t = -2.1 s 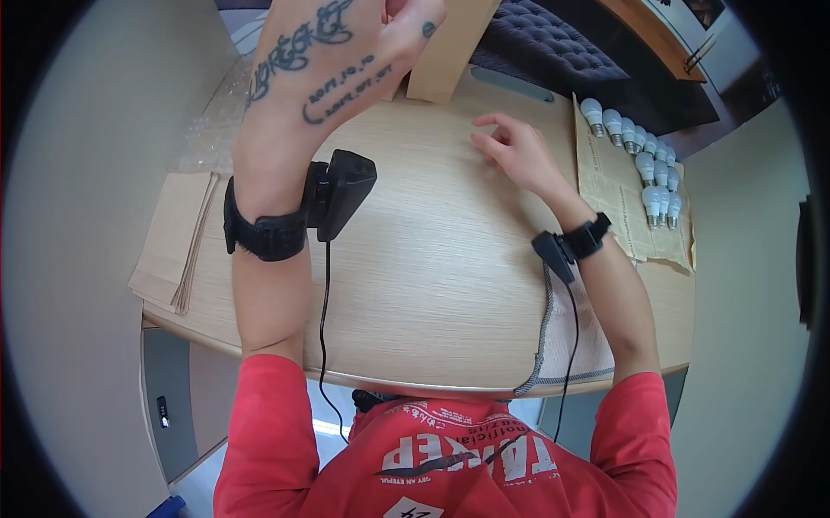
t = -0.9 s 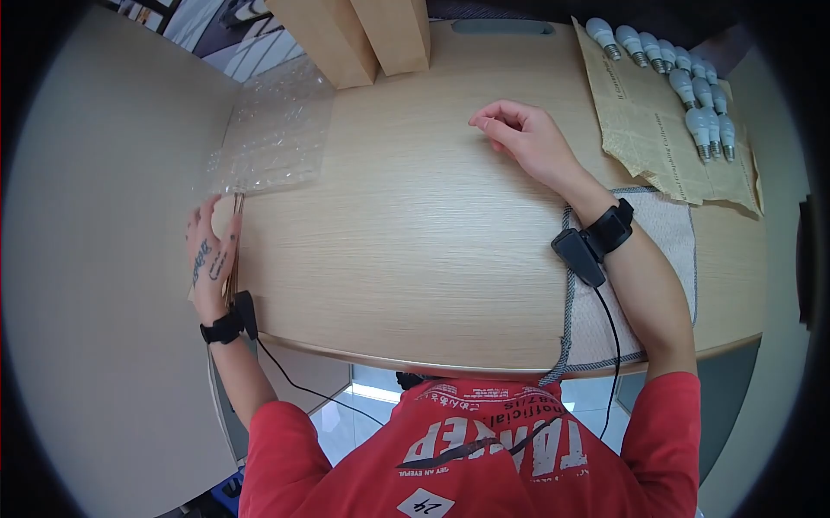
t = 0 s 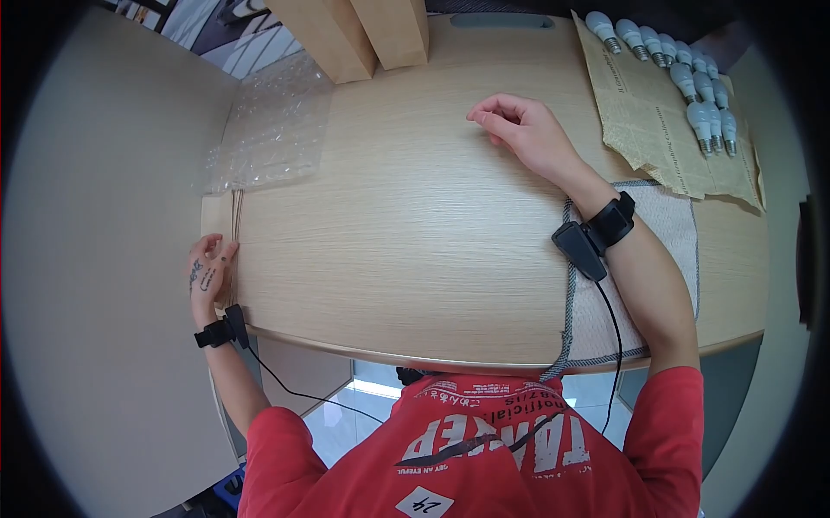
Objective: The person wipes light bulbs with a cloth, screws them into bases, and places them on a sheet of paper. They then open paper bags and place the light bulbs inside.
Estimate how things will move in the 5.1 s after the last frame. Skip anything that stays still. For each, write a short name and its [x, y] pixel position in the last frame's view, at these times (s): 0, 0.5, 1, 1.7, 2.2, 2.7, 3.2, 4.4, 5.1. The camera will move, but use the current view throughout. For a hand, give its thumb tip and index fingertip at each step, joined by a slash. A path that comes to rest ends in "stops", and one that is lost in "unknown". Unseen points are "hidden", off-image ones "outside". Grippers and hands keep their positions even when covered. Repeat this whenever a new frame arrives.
brown paper bag: [217, 220] [219, 226] [216, 231] [202, 169] [459, 135] [480, 139] [493, 122] [526, 139] [456, 89]
left hand: [230, 243]/[218, 238] [229, 243]/[219, 238] [230, 240]/[222, 235] [181, 194]/[179, 190] [365, 122]/[363, 113] [368, 26]/outside [334, 42]/[344, 35] [390, 67]/[397, 75] [321, 58]/[328, 71]
right hand: [480, 115]/[472, 119] [478, 117]/[472, 120] [478, 118]/[470, 122] [470, 107]/[466, 107] [495, 161]/[485, 151] [526, 161]/[510, 155] [533, 137]/[517, 131] [565, 145]/[523, 136] [508, 185]/[469, 119]

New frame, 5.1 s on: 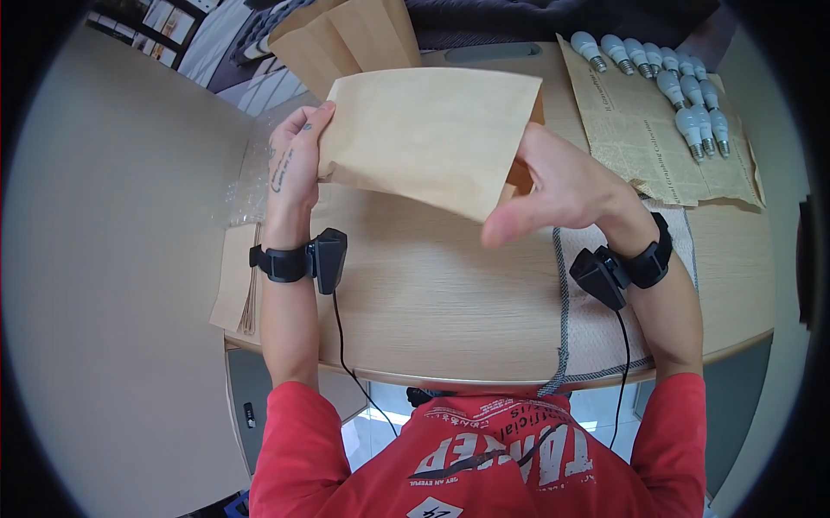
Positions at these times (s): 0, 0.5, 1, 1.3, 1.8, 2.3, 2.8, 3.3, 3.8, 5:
brown paper bag: [428, 136] [446, 116] [447, 118] [458, 102] [458, 119] [483, 122] [462, 114] [463, 140] [477, 93] [463, 140]
white light bulb: [689, 131] [689, 131] [689, 131] [689, 131] [689, 131] [689, 131] [689, 131] [689, 131] [689, 131] [663, 116]
left hand: [325, 106]/[332, 116] [354, 115]/[344, 94] [355, 117]/[337, 94] [350, 118]/[327, 90] [354, 116]/[339, 91] [362, 126]/[358, 95] [354, 135]/[356, 135] [394, 115]/[392, 93] [485, 137]/[513, 121] [458, 99]/[455, 95]
right hand: [469, 215]/[445, 159] [473, 112]/[462, 109] [480, 101]/[459, 95] [524, 48]/[494, 52] [530, 124]/[503, 115] [522, 187]/[496, 127] [527, 93]/[483, 58] [495, 83]/[478, 107] [514, 55]/[487, 108] [667, 133]/[671, 99]

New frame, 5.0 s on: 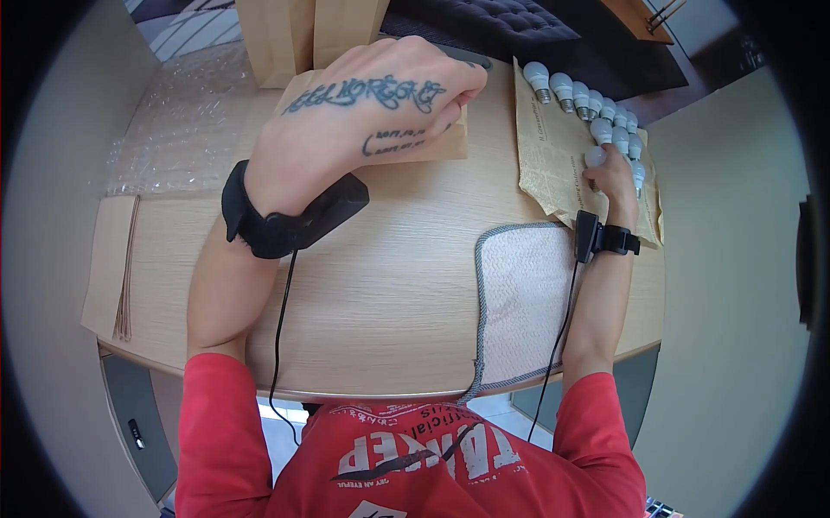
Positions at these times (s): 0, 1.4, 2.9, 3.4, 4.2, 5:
brown paper bag: [434, 145] [285, 109] [441, 133] [432, 131] [462, 115] [463, 119]
white light bulb: [595, 159] [391, 35] hidden hidden hidden hidden
left hand: [445, 100]/[442, 94] [437, 132]/[457, 113] [460, 59]/[464, 57] [450, 61]/[450, 61] [456, 72]/[455, 69] [470, 82]/[476, 72]
right hand: [591, 173]/[603, 145] [436, 67]/[428, 33] [544, 70]/[533, 43] [603, 54]/[595, 41] [532, 111]/[539, 93] [535, 111]/[542, 95]

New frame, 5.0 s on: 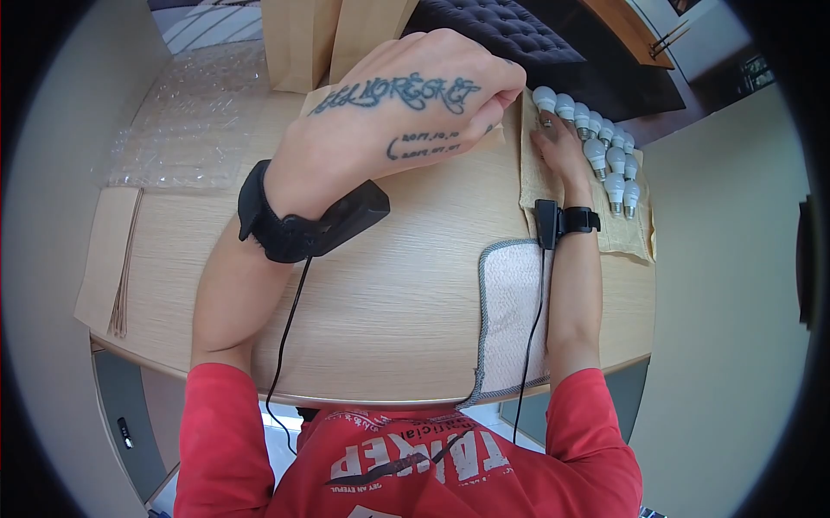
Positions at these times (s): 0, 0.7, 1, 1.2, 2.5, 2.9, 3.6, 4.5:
brown paper bag: [485, 139] [488, 139] [486, 141] [486, 143] [492, 143] [492, 146] [495, 150] [475, 152]
white light bulb: [595, 155] hidden hidden hidden [585, 151] [580, 157] [558, 110] hidden
left hand: [495, 105]/[501, 95] [482, 111]/[480, 97] [488, 98]/[482, 95] [489, 92]/[484, 90] [485, 95]/[479, 98] [479, 103]/[472, 107] [480, 91]/[476, 97] [477, 93]/[478, 81]
right hand: [538, 131]/[546, 115] [558, 116]/[569, 116] [575, 76]/[569, 76] [553, 93]/[540, 70] [575, 156]/[603, 140] [574, 169]/[591, 145] [565, 120]/[570, 112] [528, 113]/[514, 72]

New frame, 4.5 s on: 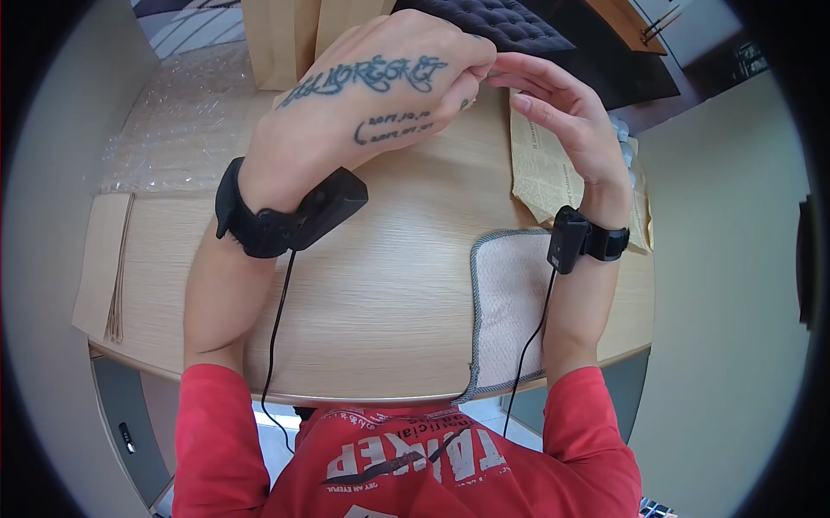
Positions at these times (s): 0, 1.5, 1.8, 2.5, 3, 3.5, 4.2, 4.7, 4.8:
brown paper bag: [434, 133] [491, 109] [485, 98] [419, 36] [416, 22] [418, 38] stops
left hand: [457, 81]/[459, 69] [456, 51]/[491, 18] [441, 62]/[464, 34] outside outside outside [357, 54]/[361, 48] [327, 102]/[331, 90] [327, 102]/[332, 89]
right hand: [513, 99]/[498, 59] [517, 130]/[517, 87] [473, 169]/[466, 132] [415, 115]/[439, 108] [403, 86]/[424, 93] [421, 100]/[435, 93] [439, 129]/[431, 132] stops

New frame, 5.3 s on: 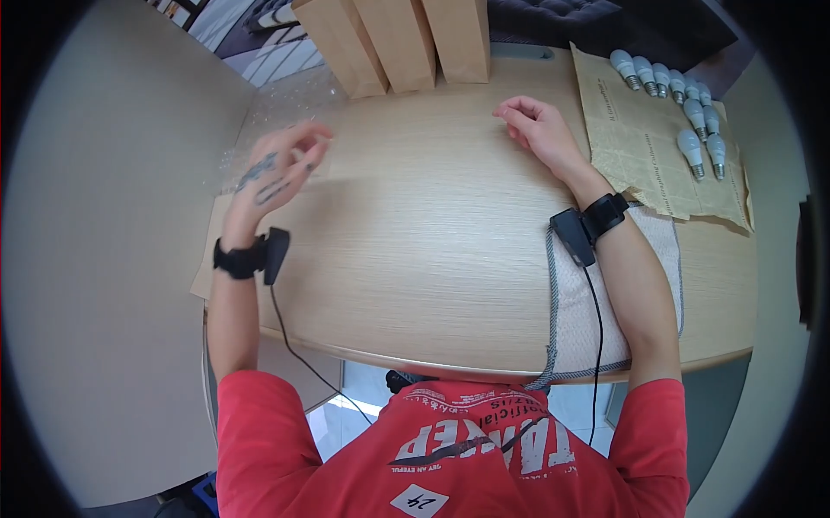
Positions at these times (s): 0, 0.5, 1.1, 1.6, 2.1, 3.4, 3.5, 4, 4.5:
brown paper bag: [207, 246] [207, 246] [207, 246] [222, 229] [216, 199] [453, 155] [449, 136] [468, 131] [495, 152]
left hand: [323, 144]/[324, 139] [245, 254]/[230, 237] [229, 251]/[225, 245] [221, 244]/[218, 243] [191, 220]/[188, 213] [345, 105]/[334, 82] [321, 100]/[312, 79] [347, 121]/[350, 114] [369, 124]/[376, 129]
right hand: [501, 110]/[494, 115] [500, 112]/[493, 116] [501, 110]/[494, 115] [501, 111]/[494, 116] [488, 109]/[483, 114] [476, 209]/[444, 138] [484, 199]/[458, 136] [490, 161]/[474, 119] [538, 171]/[513, 158]

